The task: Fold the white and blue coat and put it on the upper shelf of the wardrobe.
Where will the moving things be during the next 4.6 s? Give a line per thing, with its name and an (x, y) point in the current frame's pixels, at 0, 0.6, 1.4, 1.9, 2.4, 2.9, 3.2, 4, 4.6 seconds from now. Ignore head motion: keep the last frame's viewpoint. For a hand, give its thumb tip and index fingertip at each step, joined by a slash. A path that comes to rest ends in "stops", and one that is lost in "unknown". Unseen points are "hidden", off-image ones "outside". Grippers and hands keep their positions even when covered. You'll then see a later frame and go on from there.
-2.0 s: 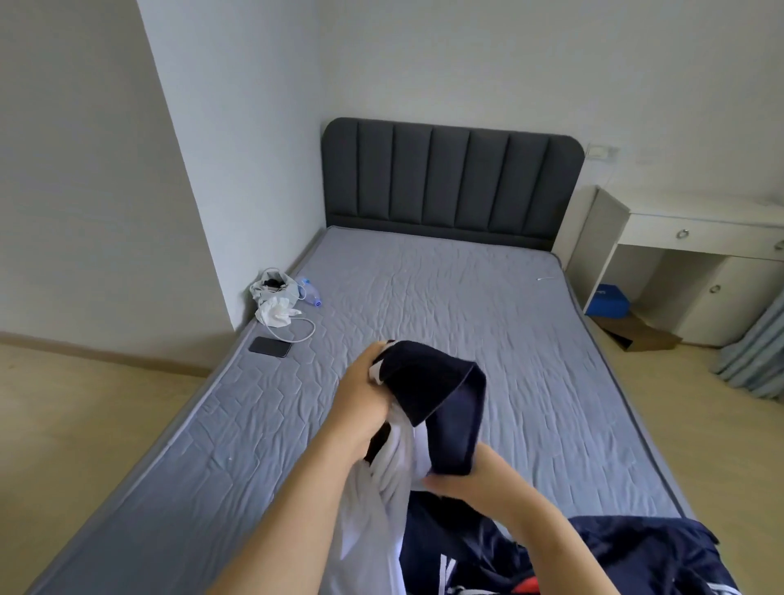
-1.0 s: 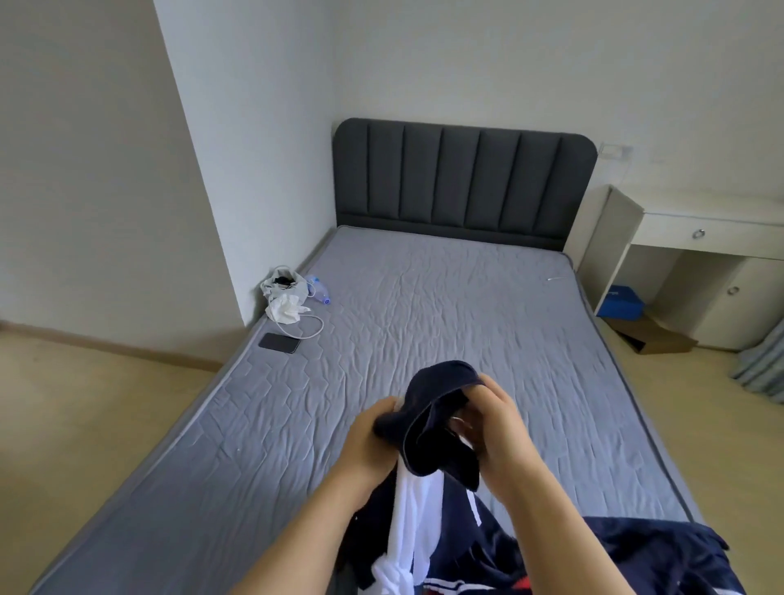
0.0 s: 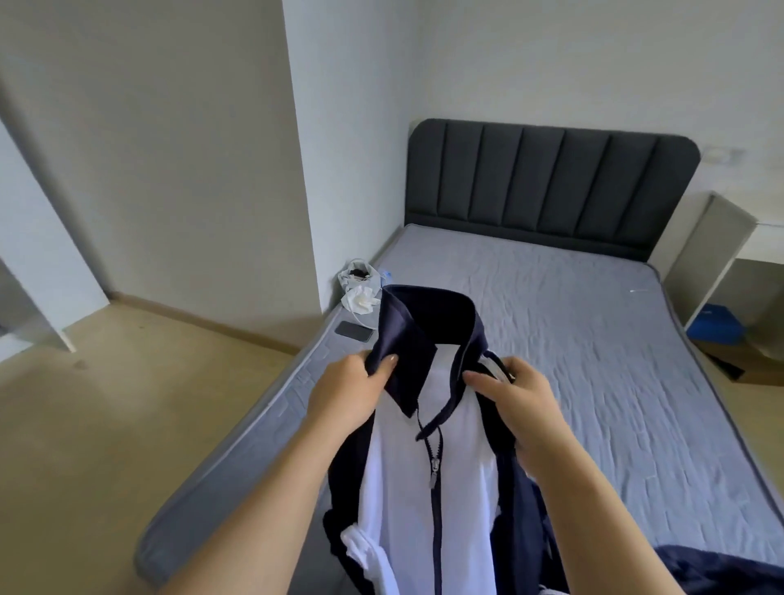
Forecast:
white and navy zip-up coat: (431, 485) (323, 467) (384, 412) (388, 448) (388, 448) (388, 446) (379, 475) (378, 491) (369, 466)
left hand: (394, 348)/(382, 378) (289, 317)/(284, 328) (381, 323)/(379, 307) (352, 471)/(357, 467) (336, 546)/(343, 508) (316, 523)/(339, 523) (298, 589)/outside (286, 490)/(292, 480) (259, 439)/(261, 434)
right hand: (464, 374)/(477, 380) (370, 342)/(387, 359) (419, 331)/(430, 314) (386, 488)/(400, 473) (345, 573)/(356, 521) (383, 542)/(368, 529) outside (343, 519)/(350, 506) (323, 497)/(339, 491)

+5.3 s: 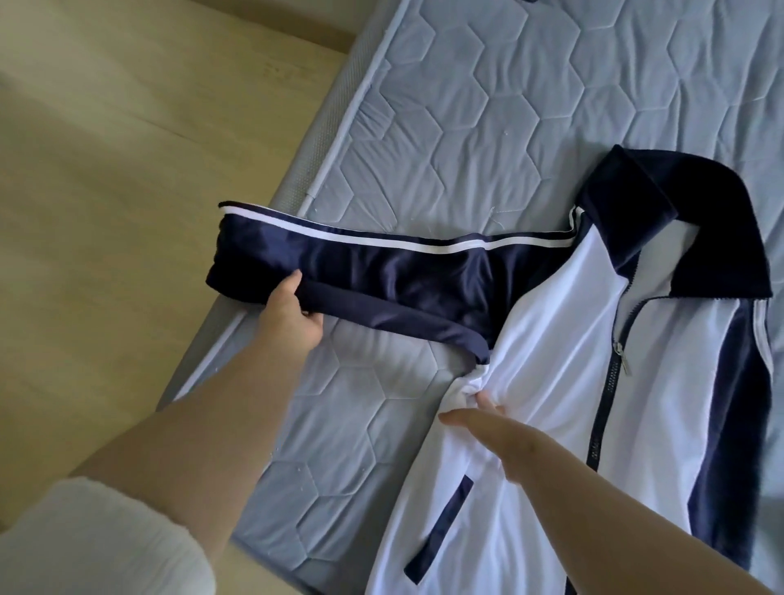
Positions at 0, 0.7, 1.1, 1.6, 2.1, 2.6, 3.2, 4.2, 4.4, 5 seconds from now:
white and navy zip-up coat: (594, 399) (587, 403) (588, 412) (591, 439) (596, 451) (577, 437) (491, 406) (471, 446) (474, 446) (484, 422)
left hand: (303, 266)/(298, 273) (235, 231)/(237, 230) (484, 316)/(529, 274) (442, 368)/(437, 351) (410, 384)/(421, 385) (428, 317)/(419, 316) (353, 314)/(317, 308) (268, 523)/(267, 535) (266, 518)/(253, 512) (560, 482)/(549, 435)
right hand: (439, 405)/(478, 382) (452, 383)/(472, 345) (559, 369)/(591, 334) (572, 423)/(588, 397) (658, 454)/(686, 460) (599, 445)/(629, 418) (491, 405)/(515, 371) (448, 495)/(475, 436) (449, 502)/(476, 445) (708, 554)/(749, 524)

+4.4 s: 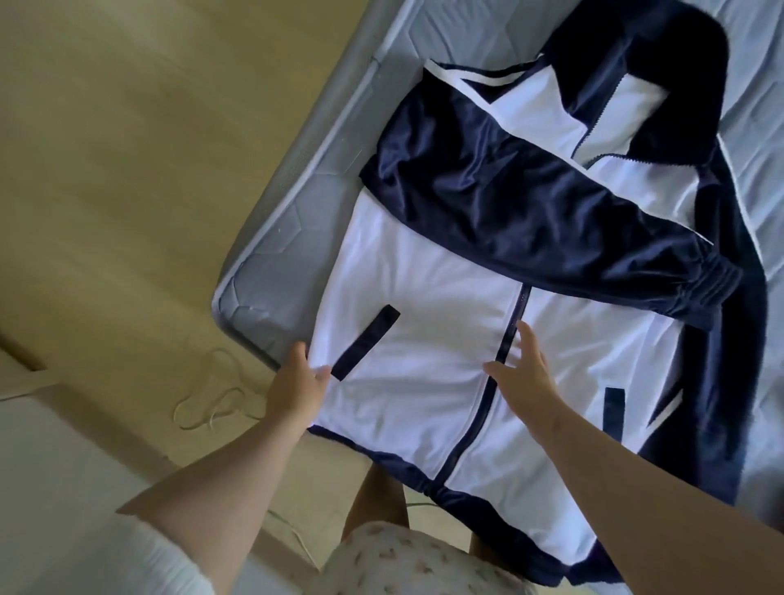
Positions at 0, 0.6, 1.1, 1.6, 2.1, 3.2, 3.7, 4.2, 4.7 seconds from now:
white and navy zip-up coat: (527, 294) (510, 293) (515, 286) (539, 286) (551, 289) (513, 279) (599, 295) (585, 275) (531, 277)
left hand: (322, 362)/(310, 358) (600, 339)/(593, 304) (671, 352)/(650, 314) (686, 320)/(681, 277) (685, 285)/(685, 247) (689, 322)/(687, 313) (715, 254)/(701, 253) (494, 117)/(506, 86) (408, 134)/(398, 105)
right hand: (489, 359)/(518, 316) (730, 406)/(773, 387) outside/(779, 416) outside outside (756, 404)/(775, 417) (686, 314)/(715, 312) (588, 300)/(610, 254) (560, 335)/(570, 302)

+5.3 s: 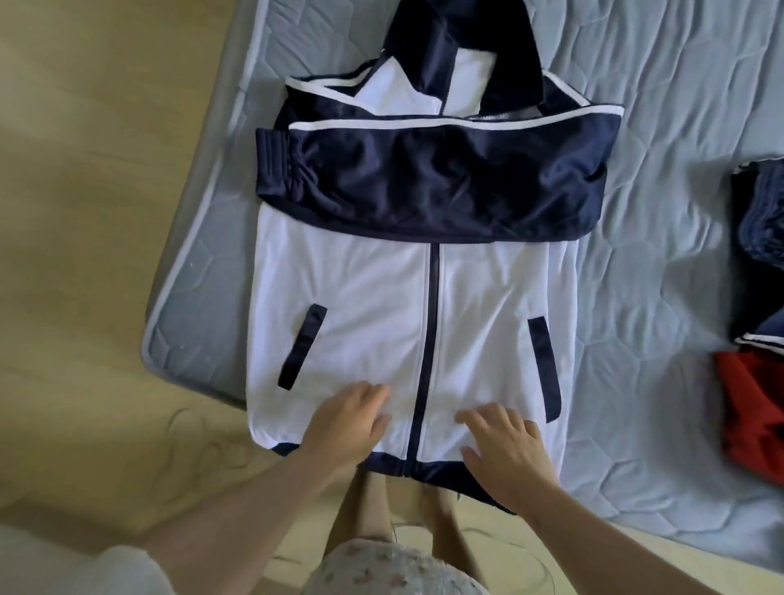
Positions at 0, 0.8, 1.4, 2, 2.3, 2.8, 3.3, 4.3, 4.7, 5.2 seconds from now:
white and navy zip-up coat: (431, 245) (430, 262) (442, 265) (451, 403) (450, 340) (454, 219) (447, 232) (455, 242) (517, 310) (539, 336)
left hand: (389, 409)/(387, 388) (375, 424)/(404, 404) (301, 459)/(327, 449) (311, 573)/(336, 553) (326, 384)/(331, 385) (350, 96)/(355, 33) (295, 265)/(267, 229) (318, 292)/(304, 292) (452, 234)/(429, 183) (471, 278)/(457, 274)
right hand: (462, 434)/(450, 400) (497, 470)/(472, 430) (562, 498)/(526, 478) outside (628, 430)/(604, 422) (626, 122)/(659, 54) (494, 312)/(506, 286) (469, 339)/(473, 344) (601, 391)/(604, 390) (613, 400)/(618, 415)

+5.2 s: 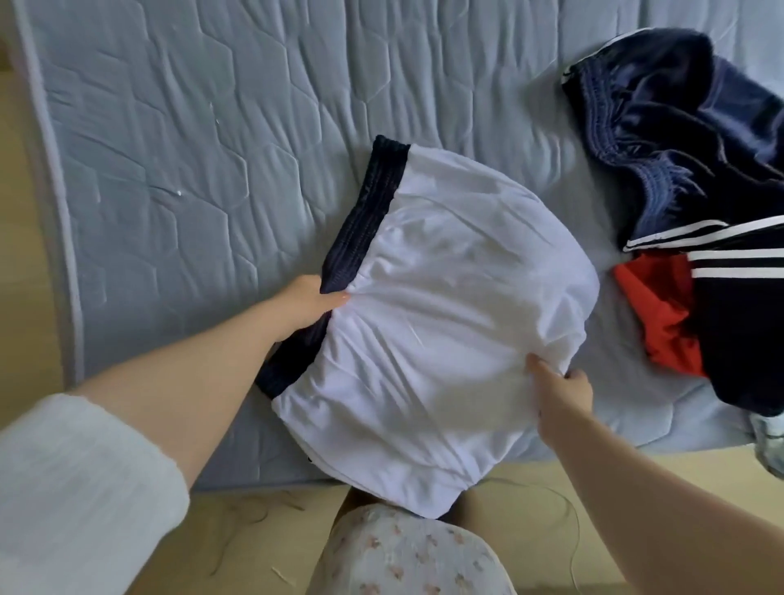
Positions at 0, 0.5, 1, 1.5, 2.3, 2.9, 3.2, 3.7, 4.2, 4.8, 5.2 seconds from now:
white and navy zip-up coat: (441, 319) (449, 334) (432, 303) (379, 208) (388, 320) (390, 324) (325, 301) hidden hidden hidden hidden
left hand: (352, 294)/(345, 290) (407, 329)/(377, 321) (343, 248)/(334, 235) (276, 309)/(252, 285) (274, 355)/(271, 350) (303, 333)/(291, 344) (199, 323)/(191, 330) unknown
right hand: (529, 354)/(541, 365) (519, 354)/(521, 360) (568, 244)/(538, 263) (524, 246)/(529, 258) (501, 286)/(499, 300) (454, 271)/(460, 275) (401, 197)/(408, 205) unknown

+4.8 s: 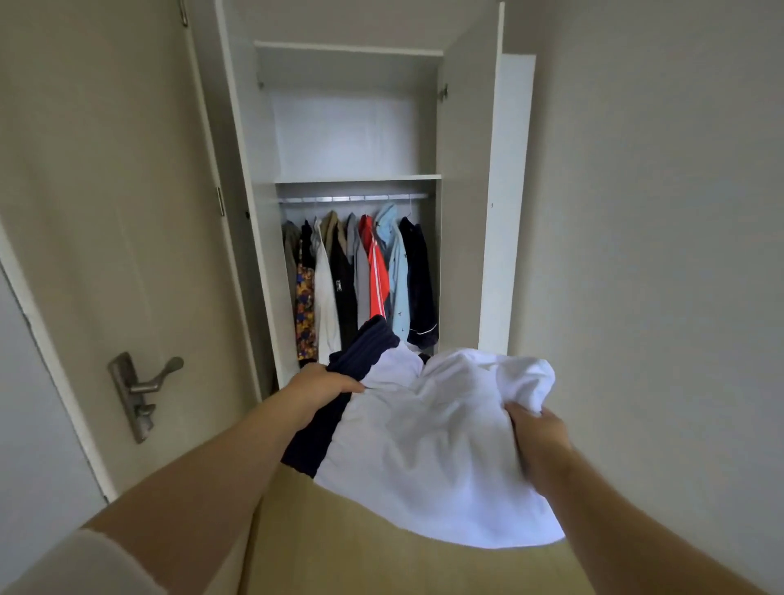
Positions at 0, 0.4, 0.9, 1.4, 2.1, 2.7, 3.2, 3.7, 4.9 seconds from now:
white and navy zip-up coat: (429, 436) (414, 342) (367, 281) (347, 225) (338, 167) (330, 176) (330, 175) (342, 170) (318, 172)
left hand: (369, 388)/(352, 381) (370, 311)/(353, 311) (336, 261)/(328, 261) (318, 207)/(311, 209) (309, 156)/(307, 161) (299, 166)/(289, 171) (296, 167)/(293, 174) (335, 160)/(329, 162) (312, 172)/(309, 168)
right hand: (505, 400)/(498, 408) (464, 313)/(464, 321) (400, 259)/(400, 261) (374, 207)/(374, 210) (360, 151)/(363, 153) (352, 161)/(353, 165) unknown

